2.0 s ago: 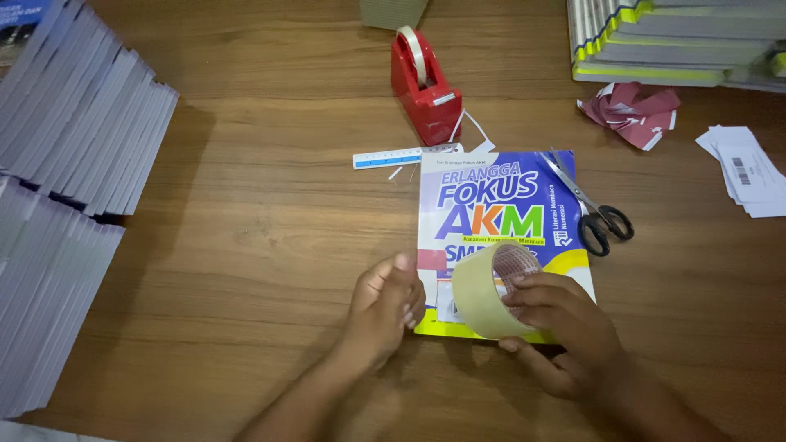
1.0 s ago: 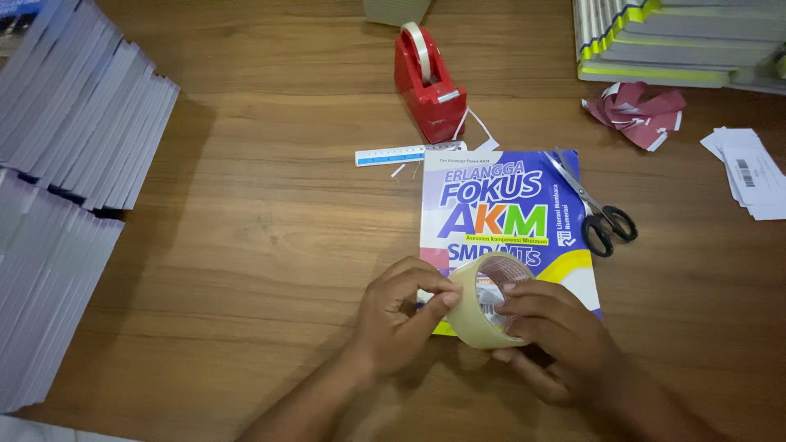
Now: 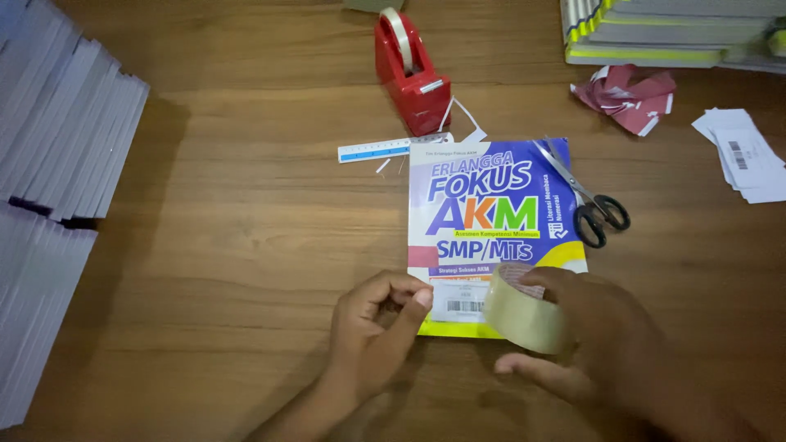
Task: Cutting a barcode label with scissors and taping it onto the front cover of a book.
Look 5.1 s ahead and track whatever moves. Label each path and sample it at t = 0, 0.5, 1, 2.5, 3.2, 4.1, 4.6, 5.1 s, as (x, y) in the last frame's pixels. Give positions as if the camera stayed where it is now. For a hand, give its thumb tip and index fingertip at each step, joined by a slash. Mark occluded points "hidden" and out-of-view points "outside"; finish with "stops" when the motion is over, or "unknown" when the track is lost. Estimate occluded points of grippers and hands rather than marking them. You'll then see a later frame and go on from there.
clear packing tape roll: (528, 308) (550, 328) (557, 343) (563, 338) (560, 337) (558, 336) (552, 310) (565, 313)
left hand: (424, 301)/(428, 298) (429, 317)/(427, 319) (429, 321)/(431, 318) (432, 322)/(423, 299) (435, 320)/(424, 298) (437, 339)/(437, 307) (492, 381)/(444, 287) (503, 413)/(460, 298)
right hand: (508, 374)/(519, 277) (568, 383)/(540, 306) (598, 419)/(561, 329) (554, 395)/(535, 314) (550, 382)/(534, 308) (548, 379)/(531, 291) (584, 349)/(560, 272) (614, 359)/(570, 285)

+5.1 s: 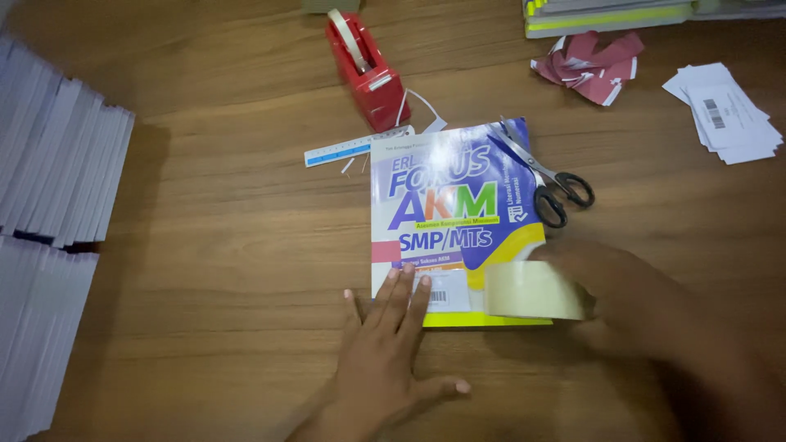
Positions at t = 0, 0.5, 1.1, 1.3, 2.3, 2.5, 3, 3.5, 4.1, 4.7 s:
clear packing tape roll: (534, 290) (531, 281) (529, 286) (525, 287) (536, 282) (539, 273) (542, 267) (540, 267) stops
black-handled scissors: (548, 179) (548, 179) (548, 179) (548, 179) (560, 192) (644, 220) (538, 397) (493, 355) stops
left hand: (470, 390)/(425, 283) (515, 381)/(442, 270) (534, 404)/(464, 275) (525, 395)/(461, 274) (483, 269)/(503, 263) (487, 259)/(501, 260) (491, 256)/(498, 256) (491, 256)/(494, 257) stops
right hand: (585, 331)/(536, 262) (562, 317)/(535, 243) (550, 316)/(538, 267) (539, 327)/(539, 270) (572, 226)/(585, 205) (638, 255)/(645, 215) outside (485, 389)/(492, 404) (485, 378)/(493, 397) (491, 389)/(495, 397)

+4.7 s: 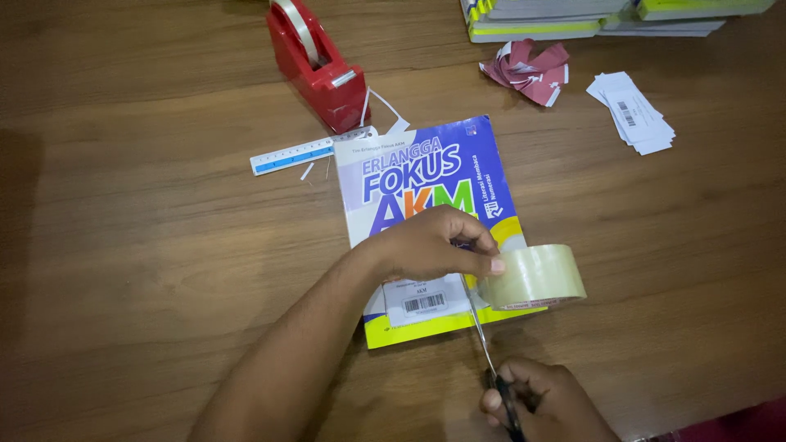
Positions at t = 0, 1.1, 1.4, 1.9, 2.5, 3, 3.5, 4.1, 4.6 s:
clear packing tape roll: (532, 277) (532, 281) (531, 273) (437, 214) (446, 215) stops
black-handled scissors: (491, 366) (499, 366) (529, 395) (576, 241) (549, 191) (518, 198) (523, 197) (532, 197) (532, 193)
purple and yellow Fokus AKM book: (431, 222) (431, 222) (431, 222) (431, 222) (431, 222) (431, 222) (431, 222) (443, 231) (446, 228)
left hand: (498, 274)/(491, 271) (501, 260)/(506, 258) (506, 263)/(512, 258) (419, 267)/(413, 225) (533, 375)/(451, 270) outside/(513, 329) (442, 433)/(425, 364) (415, 340)/(362, 286) (396, 290)/(366, 274)
right hand: (491, 402)/(497, 410) (495, 394)/(499, 408) (564, 425)/(545, 424) (548, 290)/(548, 236) (514, 226)/(517, 192) (492, 239)/(504, 197) (495, 237)/(504, 199) (504, 237)/(511, 205) (506, 230)/(508, 203)

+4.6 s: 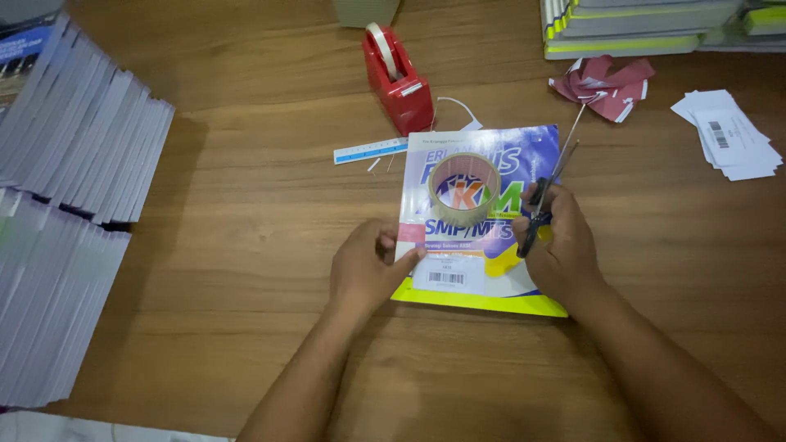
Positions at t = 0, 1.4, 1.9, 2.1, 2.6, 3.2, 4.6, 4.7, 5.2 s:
clear packing tape roll: (463, 189) (463, 189) (463, 189) (461, 194) (627, 189) stops
black-handled scissors: (548, 187) (557, 174) (594, 184) (617, 175) (665, 178) stops
purple and yellow Fokus AKM book: (480, 220) (476, 222) (490, 224) (482, 220) (482, 220) (487, 223) (452, 244) (448, 256) (470, 225)
white paper offcut strip: (467, 110) (467, 110) (467, 110) (467, 110) (467, 110) (467, 110) (467, 110) (467, 110) (453, 74)
left hand: (419, 258)/(398, 243) (414, 275)/(384, 219) (433, 252)/(411, 197) (467, 238)/(417, 152) (625, 235)/(603, 134) (422, 243)/(381, 208) (339, 210)/(309, 161) (337, 144)/(323, 107) (423, 92)/(428, 100)
right hand: (518, 217)/(528, 196) (545, 218)/(591, 168) (607, 218)/(625, 189) (634, 211)/(652, 186) (684, 206)/(693, 199) (641, 251)/(624, 202) (520, 287)/(519, 275) (521, 289)/(518, 271) (536, 273)/(532, 260)

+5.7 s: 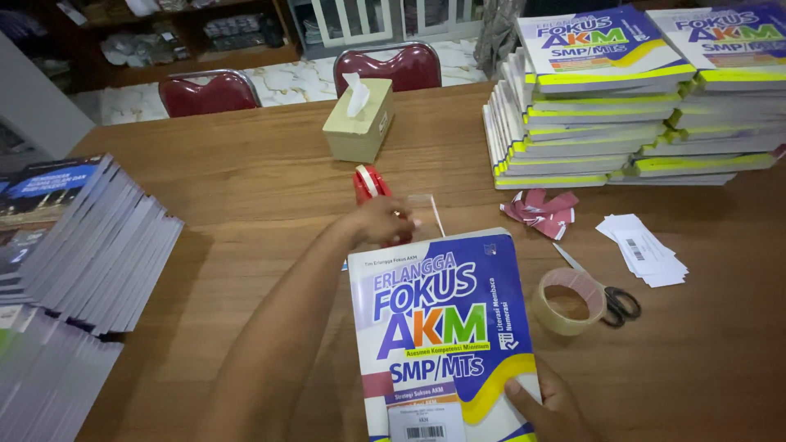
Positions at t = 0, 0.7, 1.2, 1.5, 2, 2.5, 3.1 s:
purple and yellow Fokus AKM book: (442, 344) (282, 383) (194, 342) (178, 282) (160, 269) (193, 274) (245, 248)
left hand: (414, 223)/(412, 228) outside (229, 419)/(208, 375) (211, 341)/(191, 313) (208, 310)/(183, 296) (213, 330)/(180, 312) (539, 221)/(537, 177)
right hand: (512, 386)/(505, 360) (349, 427)/(349, 401) (271, 385)/(253, 350) (251, 314)/(243, 280) (213, 295)/(217, 261) (294, 396)/(284, 352) (572, 217)/(553, 193)

